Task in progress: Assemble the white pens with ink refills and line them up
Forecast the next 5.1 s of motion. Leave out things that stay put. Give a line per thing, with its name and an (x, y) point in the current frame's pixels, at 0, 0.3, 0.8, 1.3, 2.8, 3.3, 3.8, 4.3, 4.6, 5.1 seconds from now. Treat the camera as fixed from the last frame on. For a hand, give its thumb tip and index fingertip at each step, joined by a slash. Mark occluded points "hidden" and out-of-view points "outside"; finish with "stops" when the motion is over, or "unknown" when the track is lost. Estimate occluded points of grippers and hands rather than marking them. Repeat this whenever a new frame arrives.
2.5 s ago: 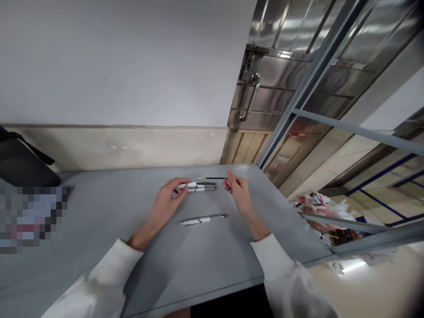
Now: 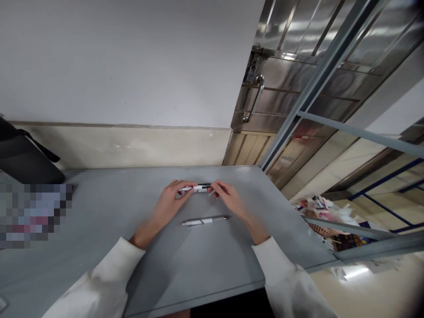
white pen: (191, 188) (190, 186) (189, 186) (190, 187) (197, 193) (198, 192) (198, 192) (198, 192) (199, 192) (194, 188)
gray pen tip section: hidden (223, 180) (221, 183) (220, 184) (211, 192) (211, 191) hidden hidden hidden (199, 205)
right hand: (213, 183)/(210, 192) (221, 178)/(220, 179) (222, 176)/(221, 180) (218, 178)/(218, 182) (210, 186)/(207, 190) (211, 187)/(207, 189) (210, 187)/(207, 189) (210, 186)/(206, 189) (210, 186)/(205, 190) (202, 193)/(199, 192)

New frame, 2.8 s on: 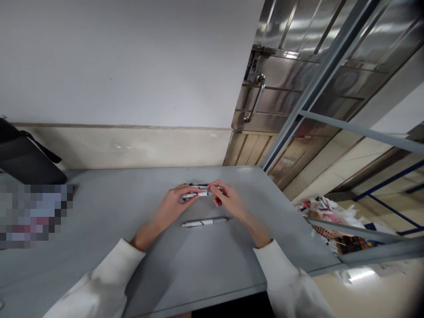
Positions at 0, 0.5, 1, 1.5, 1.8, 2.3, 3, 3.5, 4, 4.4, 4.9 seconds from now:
white pen: (198, 194) (198, 193) (198, 193) (198, 193) (200, 193) (194, 188) (230, 184) (234, 184) (235, 185) (237, 182) (238, 184)
gray pen tip section: (212, 193) (212, 192) hidden hidden hidden (199, 206) (223, 197) (222, 193) (224, 194) (226, 192) (226, 191)
left hand: (198, 195)/(203, 192) (198, 195)/(203, 192) (198, 195)/(203, 192) (198, 194)/(201, 192) (198, 194)/(200, 194) (196, 185)/(194, 186) (187, 180)/(193, 182) (189, 183)/(196, 186) (190, 184)/(196, 188) stops
right hand: (211, 187)/(208, 190) (211, 188)/(208, 190) (211, 188)/(208, 190) (210, 187)/(207, 190) (210, 187)/(206, 191) (202, 194)/(200, 192) (237, 169)/(235, 173) (250, 167)/(247, 181) (250, 167)/(246, 178) (253, 168)/(249, 175) (254, 169)/(252, 175)

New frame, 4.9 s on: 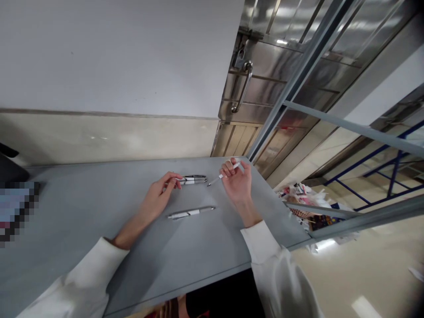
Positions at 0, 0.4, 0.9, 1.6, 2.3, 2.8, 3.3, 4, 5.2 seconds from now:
white pen: (224, 174) (223, 173) (223, 175) (223, 174) (191, 187) (187, 207) (187, 210) stops
left hand: (177, 178)/(183, 180) (177, 178)/(183, 180) (177, 179)/(183, 181) (178, 179)/(185, 181) (184, 184)/(184, 186) (179, 207)/(181, 210) (179, 211)/(182, 212) (181, 211)/(182, 210) (173, 189)/(179, 187)
right hand: (239, 159)/(237, 165) (239, 158)/(236, 166) (239, 159)/(238, 166) (238, 157)/(235, 165) (195, 182)/(193, 188) (195, 206)/(195, 207) unknown

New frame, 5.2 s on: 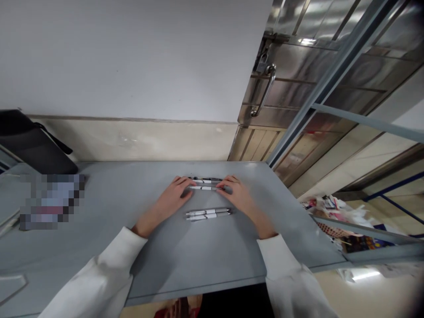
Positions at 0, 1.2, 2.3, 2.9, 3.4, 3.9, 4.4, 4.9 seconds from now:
white pen: (205, 187) (203, 186) (203, 186) (203, 186) (198, 182) (196, 181) (197, 182) (193, 179)
thin black ink refill: hidden hidden hidden hidden (210, 180) (212, 178) (212, 181) (220, 171)
gray pen tip section: hidden hidden hidden (217, 185) (220, 179) (232, 174) hidden hidden
left hand: (191, 190)/(197, 188) (196, 186)/(198, 194) (197, 186)/(202, 187) (198, 185)/(200, 191) (196, 183)/(199, 180) (194, 182)/(197, 179) (196, 183)/(199, 180) (191, 180)/(194, 178)
right hand: (218, 188)/(217, 190) (214, 186)/(210, 190) (211, 185)/(210, 185) (212, 184)/(211, 186) (218, 180)/(214, 179) (231, 171)/(227, 173) (218, 177)/(217, 185) (233, 169)/(231, 177)

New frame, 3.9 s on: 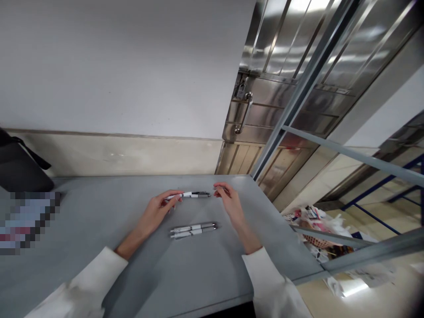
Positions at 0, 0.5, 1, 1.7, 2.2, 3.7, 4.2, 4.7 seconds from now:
thin black ink refill: (198, 193) (198, 195) (206, 185) (206, 185) (208, 186) (203, 185) (206, 187) (207, 190)
right hand: (217, 185)/(213, 187) (204, 191)/(203, 200) (218, 183)/(216, 191) (217, 184)/(215, 187) (220, 181)/(219, 195) (214, 187)/(213, 189) (218, 183)/(217, 194) (221, 181)/(222, 199)

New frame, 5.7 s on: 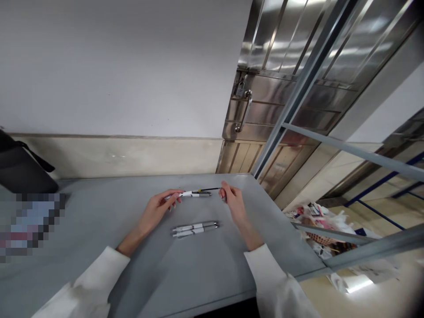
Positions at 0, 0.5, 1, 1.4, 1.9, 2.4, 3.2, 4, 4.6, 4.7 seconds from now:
white pen: (183, 194) (183, 195) (185, 197) (183, 195) (183, 194) (184, 196) (189, 200) stops
thin black ink refill: (208, 190) (204, 192) (200, 196) (199, 192) (199, 192) (199, 193) hidden hidden hidden hidden
gray pen tip section: hidden hidden hidden (214, 191) (216, 188) (210, 191) (205, 198) (205, 199) (204, 198) hidden
left hand: (179, 194)/(184, 193) (181, 196)/(185, 193) (184, 199)/(188, 195) (182, 197)/(185, 193) (181, 196)/(184, 192) (183, 197)/(186, 194) (186, 202)/(189, 199) stops
right hand: (222, 179)/(225, 198) (214, 184)/(215, 200) (204, 192)/(205, 202) (211, 189)/(209, 190) (214, 187)/(212, 187) (207, 191)/(205, 191) (201, 194)/(200, 196) (202, 194)/(199, 196) stops

